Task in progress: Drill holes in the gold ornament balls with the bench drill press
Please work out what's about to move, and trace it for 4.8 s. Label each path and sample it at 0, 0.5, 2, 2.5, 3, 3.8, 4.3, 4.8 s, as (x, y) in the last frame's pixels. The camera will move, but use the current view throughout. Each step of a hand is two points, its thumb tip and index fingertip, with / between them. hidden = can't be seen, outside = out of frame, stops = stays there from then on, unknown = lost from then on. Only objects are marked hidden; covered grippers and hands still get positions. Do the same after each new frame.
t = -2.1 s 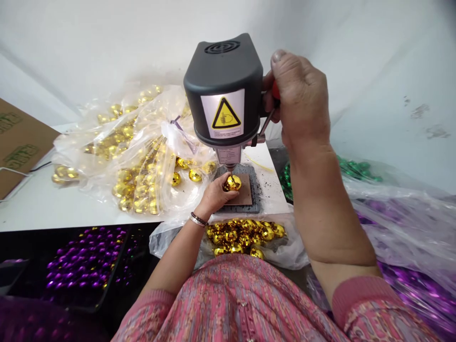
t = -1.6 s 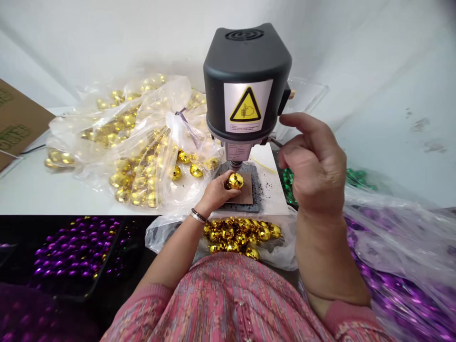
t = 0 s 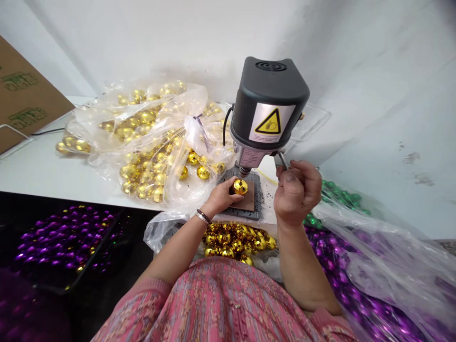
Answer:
right hand: (287, 176)/(287, 162) (287, 175)/(285, 163) (287, 177)/(283, 167) (286, 178)/(282, 169) (289, 173)/(283, 164) (284, 179)/(279, 172) (281, 180)/(276, 174) (278, 183)/(275, 178)

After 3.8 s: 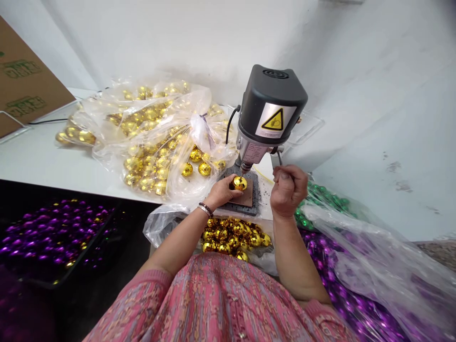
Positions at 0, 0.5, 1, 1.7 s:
drill press feed lever with red knob: (281, 162) (280, 163) (280, 164) (293, 149)
right hand: (283, 174)/(278, 168) (280, 175)/(275, 170) (277, 179)/(274, 174) (307, 127)/(298, 130)

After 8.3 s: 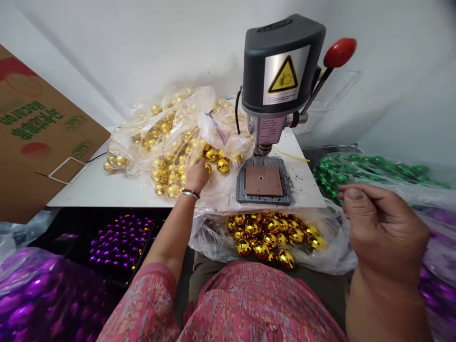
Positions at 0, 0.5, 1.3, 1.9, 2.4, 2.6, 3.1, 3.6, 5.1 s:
drill press feed lever with red knob: (330, 68) (330, 68) (330, 68) (330, 68) (330, 68) (330, 68) (330, 68) (328, 62) (305, 130)
gold faceted ornament ball: (207, 169) (227, 174) (254, 171) (255, 171) (259, 173) (260, 172) (262, 172) stops
left hand: (207, 169)/(208, 161) (232, 181)/(229, 165) (263, 172)/(257, 170) (263, 176)/(259, 170) (264, 181)/(260, 165) (265, 180)/(260, 164) (266, 181)/(262, 166) stops
right hand: (344, 190)/(337, 186) (335, 179)/(331, 178) (364, 179)/(353, 178) (367, 181)/(355, 180) (358, 183)/(348, 182) (353, 183)/(344, 182) (353, 160)/(340, 162) outside/(336, 36) (315, 125)/(317, 115)

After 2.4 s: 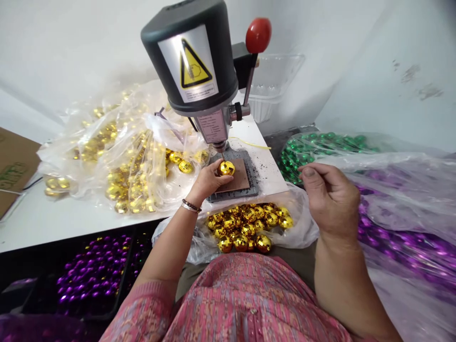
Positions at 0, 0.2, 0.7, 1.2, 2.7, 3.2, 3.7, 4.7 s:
drill press feed lever with red knob: (255, 53) (255, 53) (255, 53) (248, 54) (243, 129) (243, 129) (242, 131) (237, 106)
left hand: (231, 177)/(226, 162) (232, 176)/(226, 160) (233, 177)/(228, 162) (234, 177)/(227, 161) (235, 179)/(228, 160) (235, 178)/(229, 162) (235, 179)/(229, 162) (188, 164)/(184, 166)
right hand: (303, 170)/(297, 169) (299, 171)/(294, 170) (293, 151)/(287, 152) outside/(254, 21) (250, 121)/(252, 110) (254, 129)/(252, 107) (255, 130)/(249, 121) (249, 52)/(248, 75)

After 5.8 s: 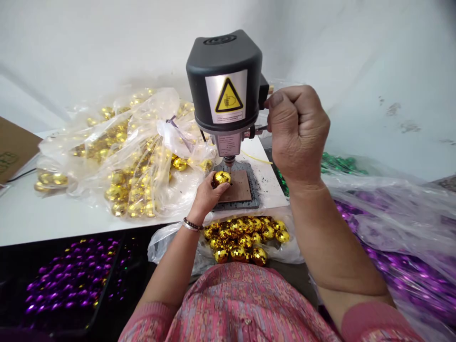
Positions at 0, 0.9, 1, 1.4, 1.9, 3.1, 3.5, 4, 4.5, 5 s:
drill press feed lever with red knob: (266, 128) (267, 132) (266, 133) (266, 144) (264, 146) (268, 127) stops
gold faceted ornament ball: (222, 179) (232, 180) (232, 179) (233, 180) (234, 181) hidden hidden hidden hidden hidden
gold faceted ornament ball: (206, 164) (206, 164) (206, 164) (206, 164) (206, 164) (206, 164) (206, 164) (190, 172) (222, 188) (220, 189)
left hand: (227, 183)/(220, 173) (235, 187)/(230, 173) (235, 187)/(229, 173) (235, 188)/(229, 173) (235, 189)/(230, 173) (201, 166)/(203, 163) (214, 166)/(211, 164) (197, 175)/(197, 172) (226, 193)/(221, 175) (226, 194)/(218, 176)
right hand: (276, 90)/(265, 107) (278, 106)/(262, 116) (277, 115)/(262, 119) (273, 144)/(264, 134) (270, 155)/(263, 143) (283, 102)/(271, 111) (281, 105)/(270, 114) (282, 106)/(270, 115) (283, 106)/(268, 114) (285, 102)/(267, 113)

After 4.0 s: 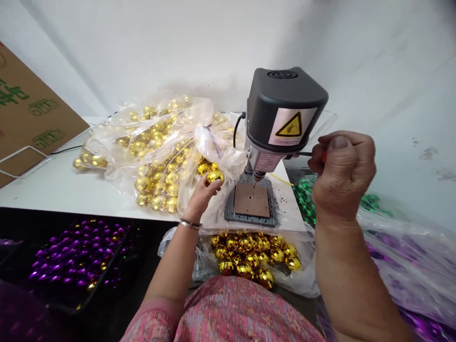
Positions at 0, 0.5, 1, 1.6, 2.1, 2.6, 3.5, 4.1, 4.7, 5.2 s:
drill press feed lever with red knob: (315, 155) (311, 156) (315, 155) (319, 153) (317, 155) (321, 172) (300, 169) (312, 160) stops
gold faceted ornament ball: (215, 178) (244, 199) (241, 199) (246, 192) (251, 192) (253, 192) (253, 192) (250, 202) hidden hidden
gold faceted ornament ball: (203, 169) (203, 169) (203, 169) (203, 169) (203, 169) (203, 169) (203, 169) (203, 169) (210, 178) (234, 200)
left hand: (222, 181)/(220, 178) (249, 205)/(244, 186) (247, 206)/(240, 186) (252, 199)/(247, 185) (256, 202)/(253, 184) (256, 203)/(255, 187) (255, 203)/(253, 186) (250, 213)/(252, 191) (213, 182)/(207, 173) (229, 202)/(228, 185)
right hand: (339, 140)/(318, 143) (340, 140)/(316, 142) (344, 137)/(317, 142) (342, 126)/(320, 134) (341, 135)/(315, 139) (312, 166)/(306, 156) (299, 184)/(293, 178) (338, 146)/(316, 144) (333, 151)/(316, 149) (335, 152)/(317, 151)

